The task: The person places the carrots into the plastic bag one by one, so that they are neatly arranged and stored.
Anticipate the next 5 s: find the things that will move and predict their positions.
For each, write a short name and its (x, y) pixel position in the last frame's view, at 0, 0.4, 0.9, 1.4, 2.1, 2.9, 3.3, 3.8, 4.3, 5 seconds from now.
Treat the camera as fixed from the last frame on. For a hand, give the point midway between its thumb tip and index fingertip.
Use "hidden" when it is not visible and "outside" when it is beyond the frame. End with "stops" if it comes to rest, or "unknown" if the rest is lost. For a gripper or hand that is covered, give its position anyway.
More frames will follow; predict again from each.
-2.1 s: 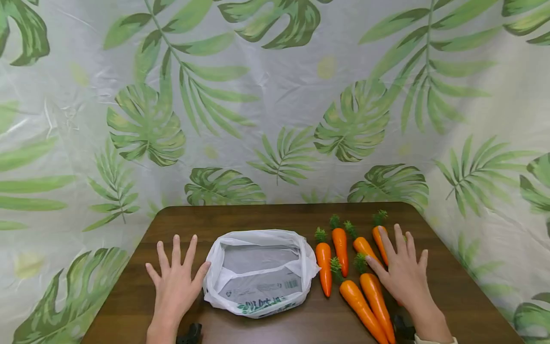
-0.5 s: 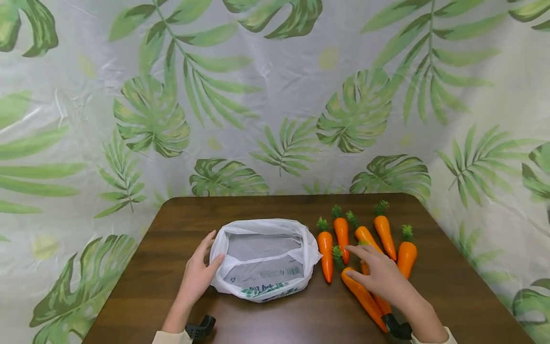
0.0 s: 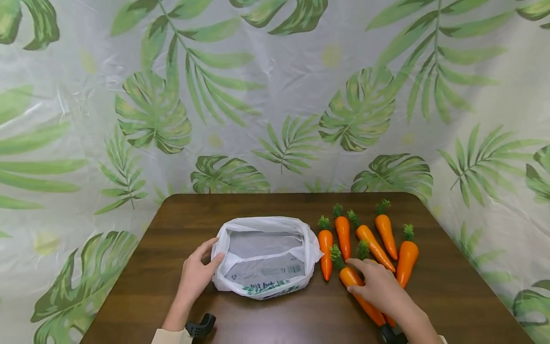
orange carrot with green top: (359, 292) (359, 291) (358, 285) (356, 278) (346, 265) (321, 253) (305, 250) (289, 245) (280, 247) (273, 269)
right hand: (348, 274) (349, 276) (349, 264) (348, 256) (340, 245) (313, 236) (298, 233) (283, 231) (272, 237) (266, 265)

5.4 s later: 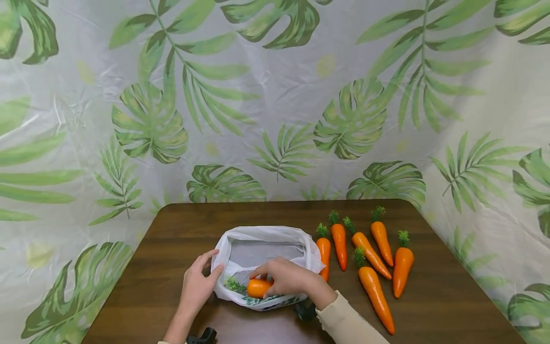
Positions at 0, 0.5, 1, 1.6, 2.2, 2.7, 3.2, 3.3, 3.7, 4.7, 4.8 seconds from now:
right hand: (261, 285) (258, 283) (261, 267) (288, 248) (327, 247) (352, 254) (364, 265) (364, 267) (364, 272) stops

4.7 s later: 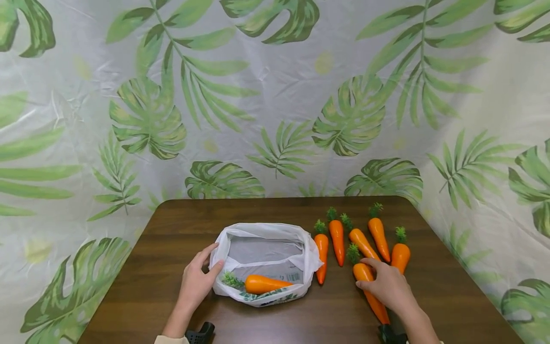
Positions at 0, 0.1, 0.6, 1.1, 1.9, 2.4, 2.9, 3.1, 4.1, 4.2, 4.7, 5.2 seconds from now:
orange carrot with green top: (370, 290) (370, 290) (368, 286) (366, 281) (354, 270) (336, 258) (318, 251) (308, 248) (275, 249) (273, 251) (270, 258) (269, 264)
left hand: (225, 252) (225, 252) (225, 252) (226, 252) (221, 259) (220, 263) stops
right hand: (361, 271) (360, 270) (358, 266) (357, 260) (344, 248) (328, 240) (307, 237) (298, 235) (266, 240) (264, 243) (262, 253) (261, 259)

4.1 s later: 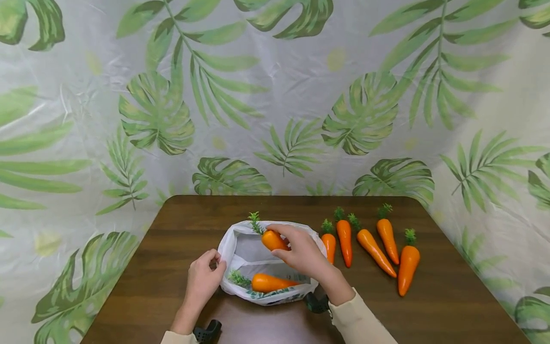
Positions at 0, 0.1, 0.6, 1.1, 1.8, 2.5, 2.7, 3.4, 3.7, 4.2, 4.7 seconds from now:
orange carrot with green top: (283, 248) (280, 251) (277, 258) (276, 263) (273, 269) stops
right hand: (273, 239) (271, 242) (269, 252) (267, 258) (269, 263) (267, 260) (267, 256) (281, 242) (299, 235) (324, 230) (351, 229)

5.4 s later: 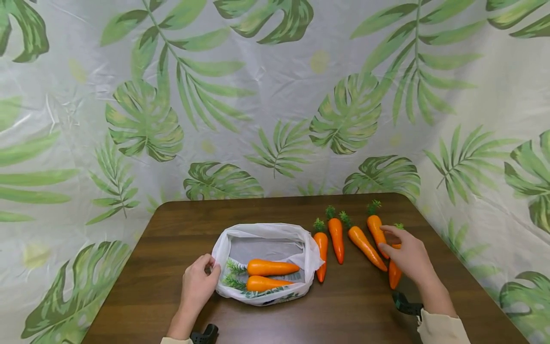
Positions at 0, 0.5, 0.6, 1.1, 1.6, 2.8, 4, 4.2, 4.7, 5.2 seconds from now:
orange carrot with green top: (396, 266) (396, 266) (396, 266) (396, 260) (396, 260) (399, 254) (370, 228) (361, 226) (342, 225) (323, 225)
right hand: (381, 234) (395, 240) (396, 242) (396, 244) (398, 244) (402, 237) (373, 212) (364, 210) (344, 209) (324, 208)

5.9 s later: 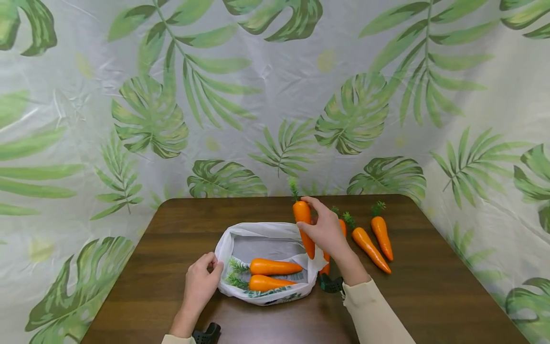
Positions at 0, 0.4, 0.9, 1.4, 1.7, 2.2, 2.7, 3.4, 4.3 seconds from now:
orange carrot with green top: (305, 226) (294, 228) (282, 233) (277, 242) (272, 246) (271, 252) stops
right hand: (303, 210) (291, 214) (275, 224) (268, 237) (266, 241) (268, 247) (270, 248) (275, 245) (276, 247)

